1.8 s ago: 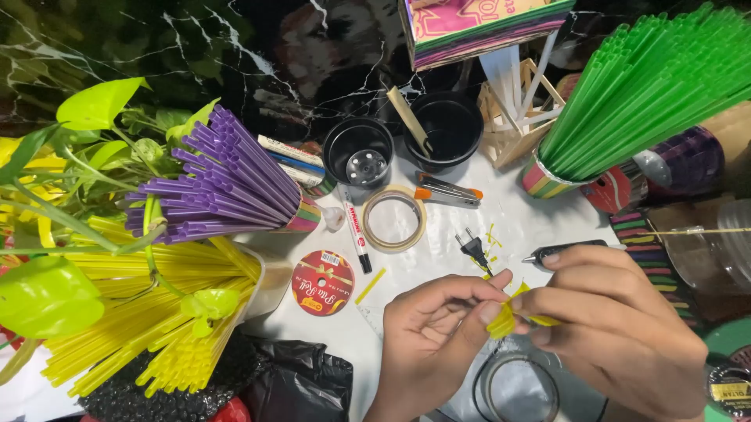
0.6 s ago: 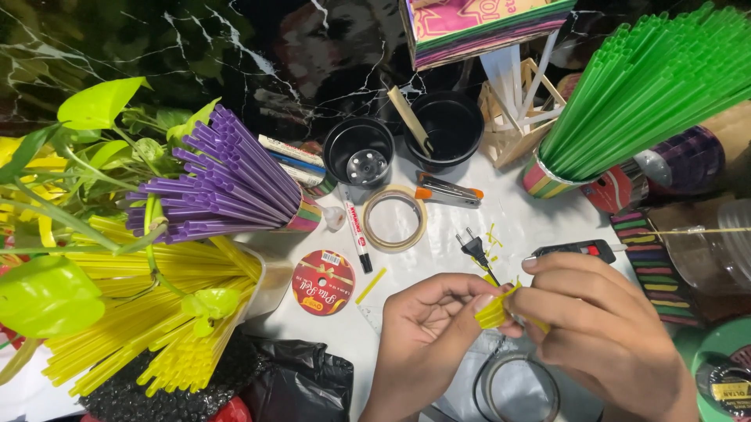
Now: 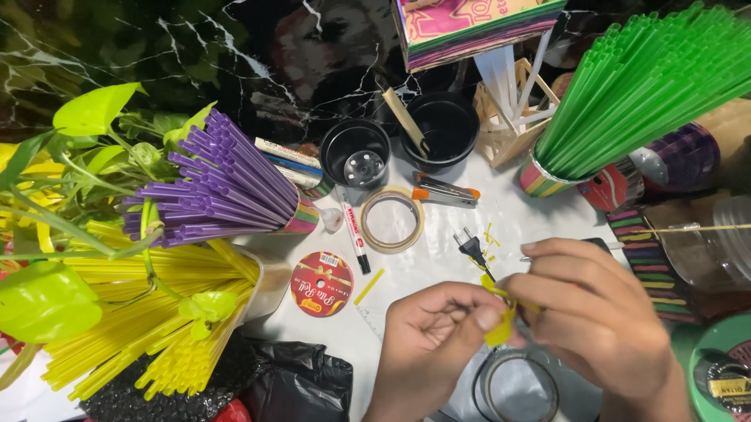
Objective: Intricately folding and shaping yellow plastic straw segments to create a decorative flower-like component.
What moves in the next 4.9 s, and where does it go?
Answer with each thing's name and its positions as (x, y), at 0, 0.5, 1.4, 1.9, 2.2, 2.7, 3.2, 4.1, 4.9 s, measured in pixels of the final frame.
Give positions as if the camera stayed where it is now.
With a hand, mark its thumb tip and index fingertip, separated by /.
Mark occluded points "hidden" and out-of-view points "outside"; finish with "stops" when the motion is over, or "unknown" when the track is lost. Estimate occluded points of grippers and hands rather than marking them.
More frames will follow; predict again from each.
yellow straw flower piece: (499, 325) (476, 303) hidden hidden hidden hidden hidden hidden hidden
single yellow straw petal: (528, 306) (535, 310) (519, 336) (514, 345) (519, 357) (527, 372) (514, 357) (492, 334) (510, 344)
left hand: (498, 311)/(505, 310) (460, 295)/(468, 294) (495, 334)/(498, 327) (479, 347)/(500, 361) (510, 362)/(511, 362) (519, 368)/(523, 355) (488, 355)/(488, 352) (477, 348)/(489, 353) (501, 354)/(501, 356)
right hand: (517, 328)/(543, 326) (567, 328)/(553, 317) (510, 331)/(525, 327) (506, 354)/(516, 341) (520, 360)/(539, 357) (554, 403)/(544, 386) (507, 348)/(518, 346) (507, 353)/(506, 329) (520, 369)/(514, 362)

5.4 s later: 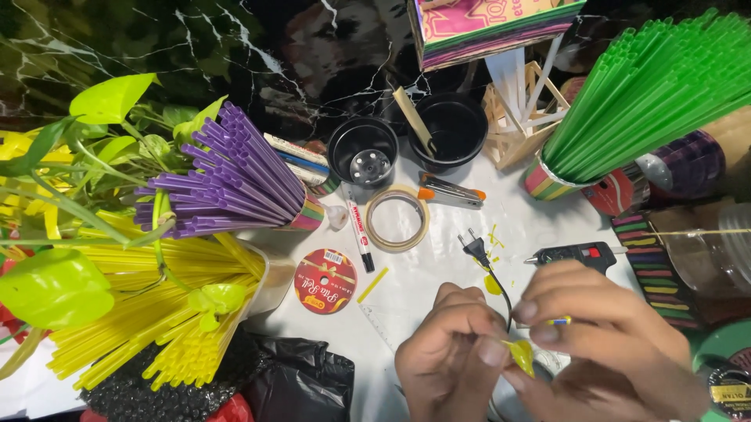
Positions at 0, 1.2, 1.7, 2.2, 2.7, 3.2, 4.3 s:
single yellow straw petal: (521, 355) (538, 358) (551, 342) (549, 341) (567, 344) (579, 314) (570, 295)
left hand: (499, 342)/(500, 341) (516, 341)/(522, 334) (511, 331)/(511, 332) (503, 331)/(509, 339) (508, 339)/(533, 345) (489, 301)/(491, 301) (494, 302)/(493, 297)
right hand: (493, 356)/(531, 332) (543, 360)/(554, 334) (515, 349)/(525, 320) (515, 352)/(517, 327) (557, 356)/(549, 328) (559, 320)/(547, 302) (548, 300)/(541, 294)

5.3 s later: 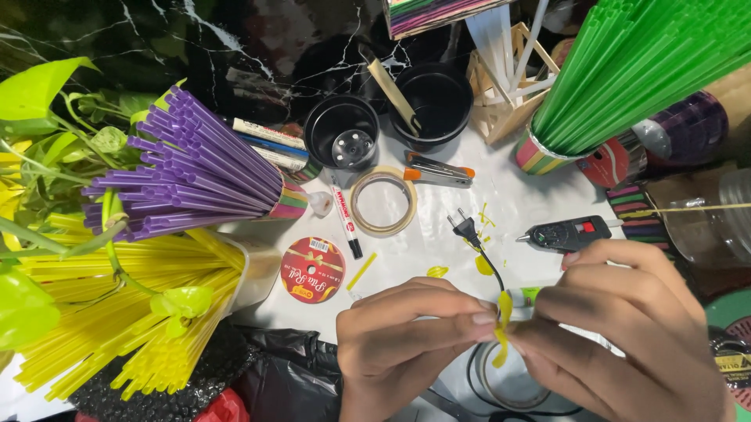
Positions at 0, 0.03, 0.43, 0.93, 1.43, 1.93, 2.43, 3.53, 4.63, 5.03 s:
yellow straw flower piece: (502, 327) (502, 326) (502, 325) (503, 324) (507, 323) (498, 314) (504, 307) (507, 305) (489, 293) (500, 294)
single yellow straw petal: hidden hidden hidden hidden (551, 356) hidden hidden (537, 302) (525, 300) (522, 299)
left hand: (495, 336)/(488, 320) (494, 334)/(488, 318) (491, 338)/(488, 322) (496, 335)/(486, 319) (495, 335)/(489, 321) (486, 323)/(490, 317) (490, 320)/(492, 310) (497, 313)/(492, 298) (479, 294)/(477, 284) (482, 296)/(485, 285)
right hand: (515, 345)/(515, 323) (513, 341)/(513, 321) (526, 333)/(532, 317) (518, 335)/(551, 298) (520, 317)/(557, 319) (519, 319)/(527, 316) (532, 320)/(504, 299) (559, 365)/(513, 303) (510, 309)/(523, 286) (545, 316)/(536, 299)

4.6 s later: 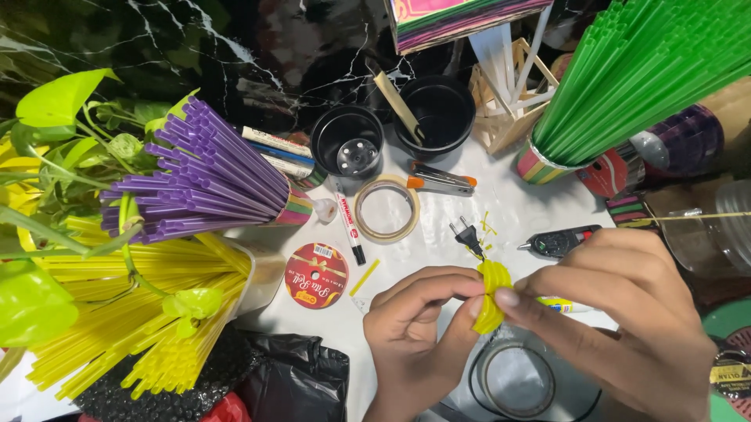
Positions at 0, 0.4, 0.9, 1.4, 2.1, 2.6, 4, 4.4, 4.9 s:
yellow straw flower piece: (490, 297) (500, 298) (498, 298) (493, 291) (497, 285) (509, 293) (500, 316) (491, 310) (492, 312)
single yellow straw petal: (525, 303) (522, 302) (527, 298) (524, 293) (522, 289) (520, 286) hidden hidden hidden
left hand: (481, 298)/(478, 288) (483, 299)/(486, 289) (481, 298)/(483, 292) (475, 294)/(476, 285) (480, 287)/(480, 275) (493, 294)/(491, 283) (484, 317)/(477, 311) (478, 304)/(477, 299) (477, 316)/(476, 312)
right hand: (511, 312)/(523, 290) (544, 319)/(535, 302) (515, 302)/(531, 288) (507, 288)/(526, 293) (515, 308)/(534, 283) (521, 292)/(537, 298) (517, 346)/(522, 322) (517, 342)/(509, 324) (512, 332)/(519, 314)

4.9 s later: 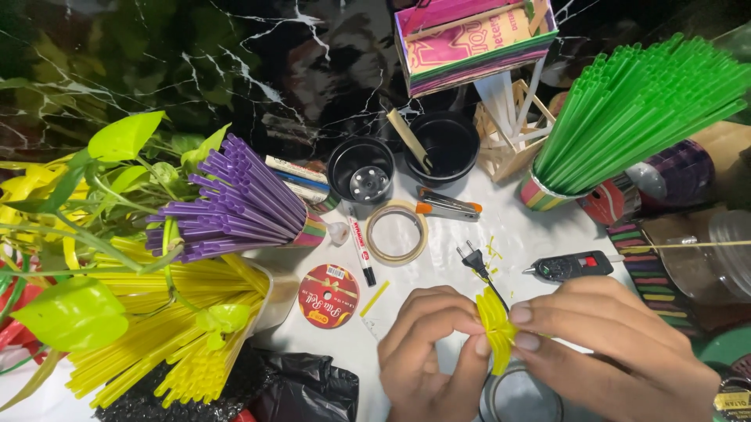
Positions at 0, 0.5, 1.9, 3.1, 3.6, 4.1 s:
yellow straw flower piece: (496, 327) (485, 317) (502, 325) (482, 350) (473, 339) (486, 320)
left hand: (482, 330)/(482, 326) (474, 316)/(478, 314) (479, 326)/(488, 319) (455, 354)/(461, 360) (456, 350)/(454, 338) (477, 334)/(470, 328)
right hand: (516, 346)/(521, 329) (508, 361)/(524, 330) (522, 339)/(521, 343) (547, 341)/(555, 333) (500, 401)/(532, 335) (513, 356)/(500, 346)

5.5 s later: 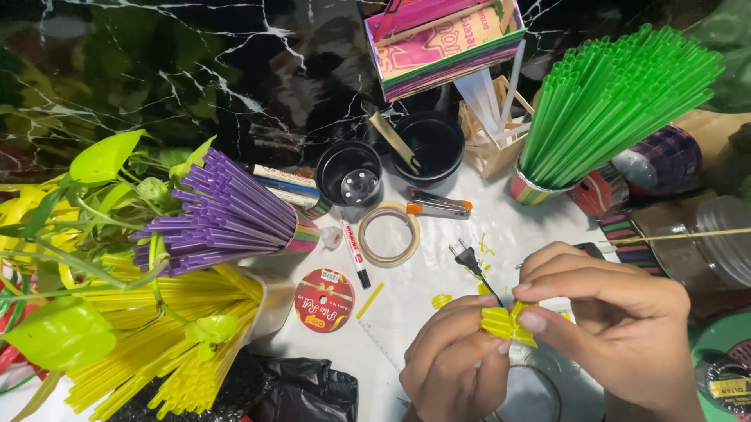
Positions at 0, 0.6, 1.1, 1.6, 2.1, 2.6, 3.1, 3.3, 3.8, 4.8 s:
yellow straw flower piece: (506, 325) (503, 324) (480, 322) (471, 314) (463, 310) (496, 370) (488, 377) (492, 378) (481, 317) (478, 307)
single yellow straw petal: (520, 309) (517, 308) (492, 313) (488, 310) (500, 329) (512, 350) (510, 357) (511, 358) hidden hidden
left hand: (501, 338)/(497, 336) (499, 336)/(498, 330) (463, 333)/(465, 327) (455, 316)/(460, 310) (457, 309)/(461, 308) (484, 346)/(497, 347) (487, 361)/(495, 362) (488, 358)/(495, 358) (484, 317)/(497, 305) (477, 315)/(481, 305)
right hand: (518, 317)/(518, 294) (516, 316)/(511, 294) (506, 315)/(481, 297) (497, 322)/(504, 312) (479, 317)/(497, 313) (556, 362)/(544, 339) (501, 388)/(492, 367) (511, 407)/(493, 380) (506, 328)/(502, 313) (502, 314)/(495, 295)

